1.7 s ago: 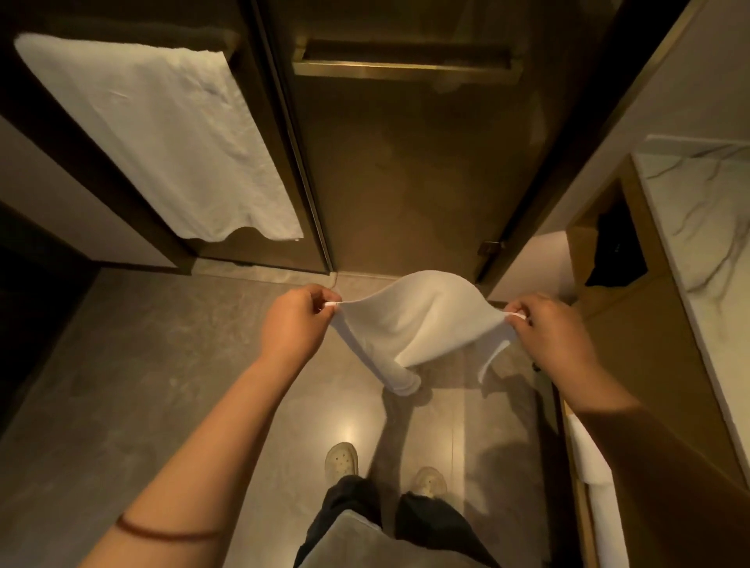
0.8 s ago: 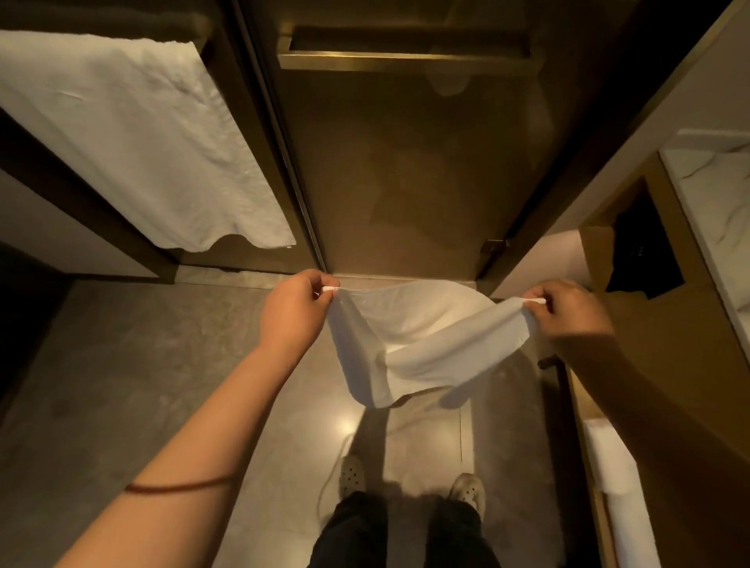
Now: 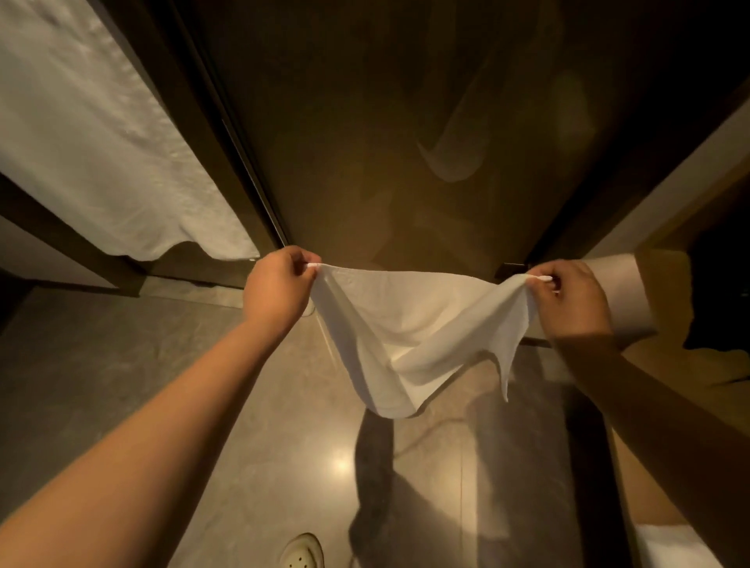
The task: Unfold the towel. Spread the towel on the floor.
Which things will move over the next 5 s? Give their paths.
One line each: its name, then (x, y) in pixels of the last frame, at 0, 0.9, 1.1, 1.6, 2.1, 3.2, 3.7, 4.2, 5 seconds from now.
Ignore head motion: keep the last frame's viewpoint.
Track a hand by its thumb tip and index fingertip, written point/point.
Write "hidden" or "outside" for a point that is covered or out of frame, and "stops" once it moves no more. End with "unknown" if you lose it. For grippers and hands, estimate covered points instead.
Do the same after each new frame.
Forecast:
white towel: (416, 334) (393, 369) (393, 388) (387, 392) (386, 396) (385, 391) (378, 400) stops
left hand: (314, 263)/(321, 262) (341, 326)/(342, 321) (342, 347)/(344, 342) (340, 382)/(344, 380) (332, 422)/(335, 420) (366, 421)/(365, 414) (347, 427)/(346, 424) (346, 437)/(346, 423) (363, 440)/(370, 423)
right hand: (529, 276)/(529, 273) (453, 342)/(453, 338) (445, 366)/(444, 364) (428, 403)/(428, 400) (430, 469)/(431, 467) (440, 418)/(440, 415) (410, 431)/(409, 429) (397, 454)/(399, 452) (431, 444)/(427, 429)

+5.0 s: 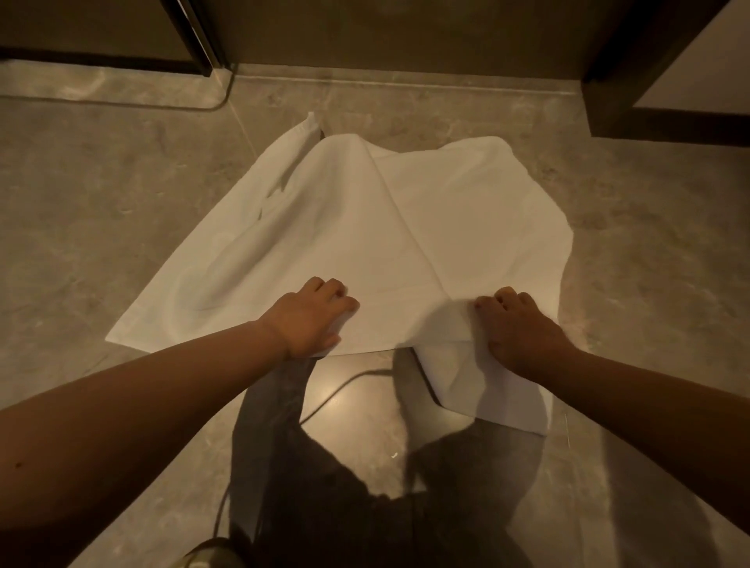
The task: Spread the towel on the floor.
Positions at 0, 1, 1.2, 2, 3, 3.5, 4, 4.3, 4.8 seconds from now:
white towel: (375, 260) (374, 279) (376, 286) (380, 283) (361, 343) (372, 343) stops
left hand: (342, 332)/(357, 298) (349, 372)/(356, 300) (343, 383)/(351, 308) (386, 281)/(385, 207) (346, 357)/(349, 278) (413, 270)/(415, 225) (409, 260)/(429, 217) (397, 265)/(428, 226) (394, 275)/(424, 232)
right hand: (493, 332)/(479, 304) (466, 351)/(464, 282) (478, 354)/(478, 285) (484, 241)/(503, 186) (483, 297)/(486, 257) (503, 232)/(500, 211) (466, 286)/(459, 275) (492, 254)/(484, 234) (501, 258)/(502, 259)

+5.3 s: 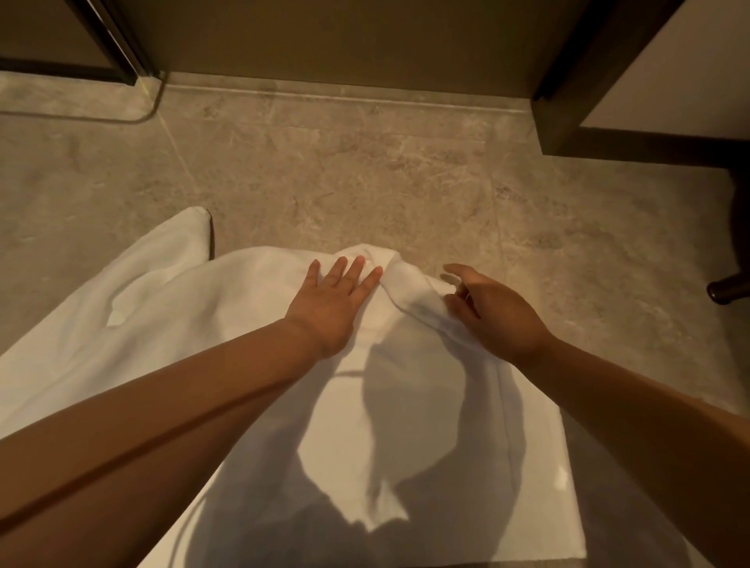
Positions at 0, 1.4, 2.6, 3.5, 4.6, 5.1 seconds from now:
white towel: (323, 386) (336, 371) (294, 395) (301, 399) stops
left hand: (344, 308)/(377, 260) (400, 340)/(420, 303) (281, 313)/(308, 296) (296, 319)/(283, 298) (277, 334)/(270, 321) (261, 316)/(250, 306)
right hand: (450, 297)/(442, 272) (522, 201)/(519, 197) (360, 292)/(339, 255) (345, 292)/(330, 268) (366, 299)/(360, 288) (365, 294)/(353, 272)

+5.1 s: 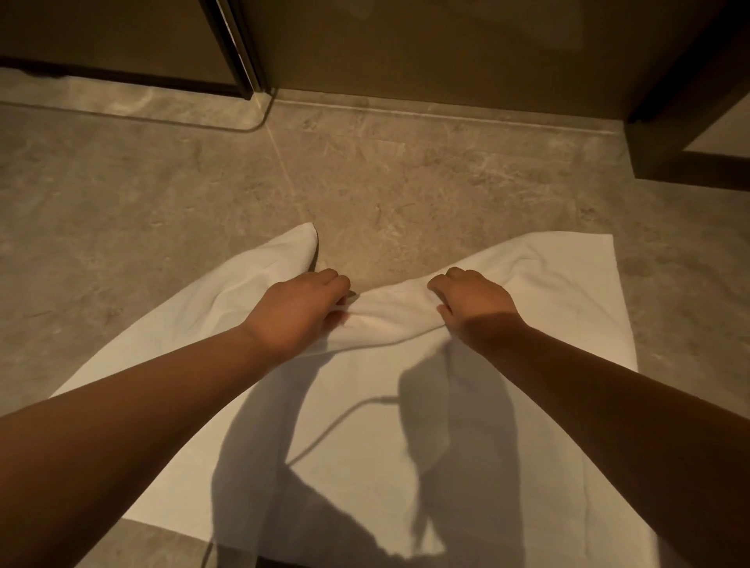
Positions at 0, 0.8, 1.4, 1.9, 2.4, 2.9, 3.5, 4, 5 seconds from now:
white towel: (375, 396) (374, 387) (373, 372) (389, 370) (406, 367) (403, 361) (388, 360) (393, 362) (386, 357)
left hand: (347, 310)/(339, 299) (336, 284)/(326, 277) (392, 325)/(397, 276) (417, 358)/(416, 277) (448, 359)/(449, 271) (414, 291)/(414, 253) (306, 284)/(292, 241) (296, 274)/(271, 236) (284, 255)/(294, 244)
right hand: (441, 301)/(430, 279) (445, 291)/(441, 267) (450, 315)/(462, 269) (482, 318)/(497, 272) (531, 294)/(558, 256) (468, 299)/(476, 255) (345, 328)/(373, 270) (363, 335)/(389, 280) (358, 264)/(345, 238)

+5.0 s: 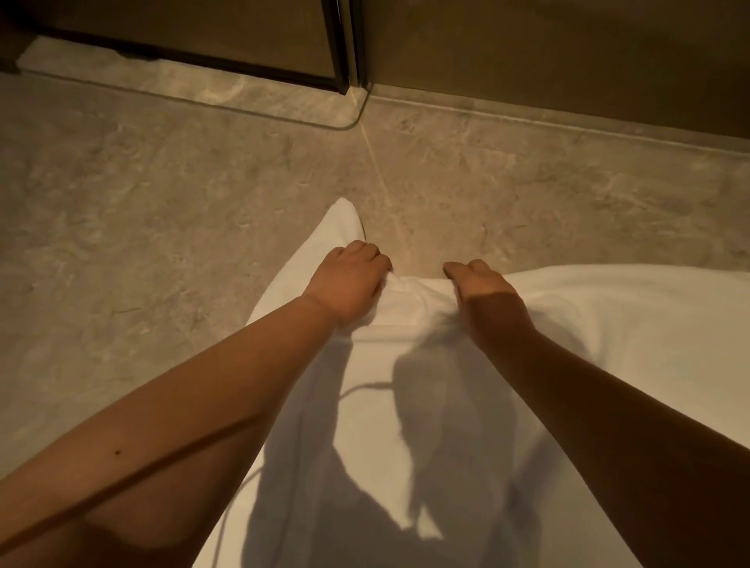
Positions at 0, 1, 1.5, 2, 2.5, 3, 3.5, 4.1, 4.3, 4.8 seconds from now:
white towel: (492, 404) (487, 392) (487, 383) (484, 377) (501, 386) (498, 389) (503, 417) (511, 418) (516, 402) (531, 368)
left hand: (382, 274)/(391, 261) (360, 288)/(355, 245) (367, 295)/(347, 247) (397, 311)/(381, 252) (440, 365)/(441, 310) (401, 340)/(391, 292) (417, 440)/(391, 370) (452, 474)/(419, 383) (456, 457)/(429, 367) (480, 419)/(456, 333)
right hand: (463, 292)/(449, 260) (444, 318)/(452, 268) (432, 315)/(451, 278) (436, 309)/(454, 251) (456, 367)/(474, 314) (473, 354)/(501, 305) (575, 474)/(599, 405) (605, 529)/(650, 437) (601, 507)/(653, 422) (625, 462)/(661, 380)

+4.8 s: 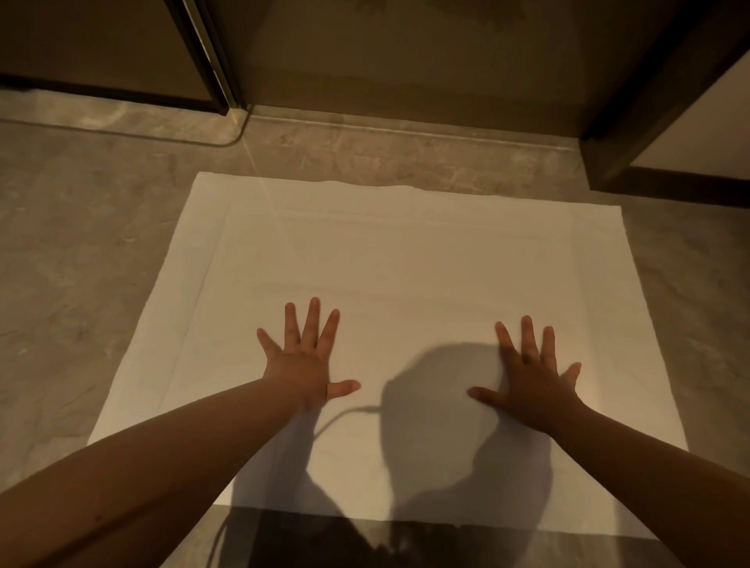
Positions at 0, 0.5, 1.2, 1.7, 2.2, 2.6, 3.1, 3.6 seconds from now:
white towel: (396, 330) (404, 312) (408, 305) (410, 300) stops
left hand: (358, 380)/(331, 309) (367, 363)/(341, 294) (370, 354)/(345, 285) (366, 346)/(344, 278) (364, 345)/(342, 279) (363, 347)/(340, 280) (378, 338)/(378, 290) (379, 346)/(382, 299)
right hand: (467, 390)/(496, 325) (474, 372)/(503, 310) (475, 364)/(504, 303) (471, 358)/(502, 299) (469, 356)/(501, 298) (468, 359)/(500, 299) (429, 331)/(446, 284) (418, 342)/(428, 294)

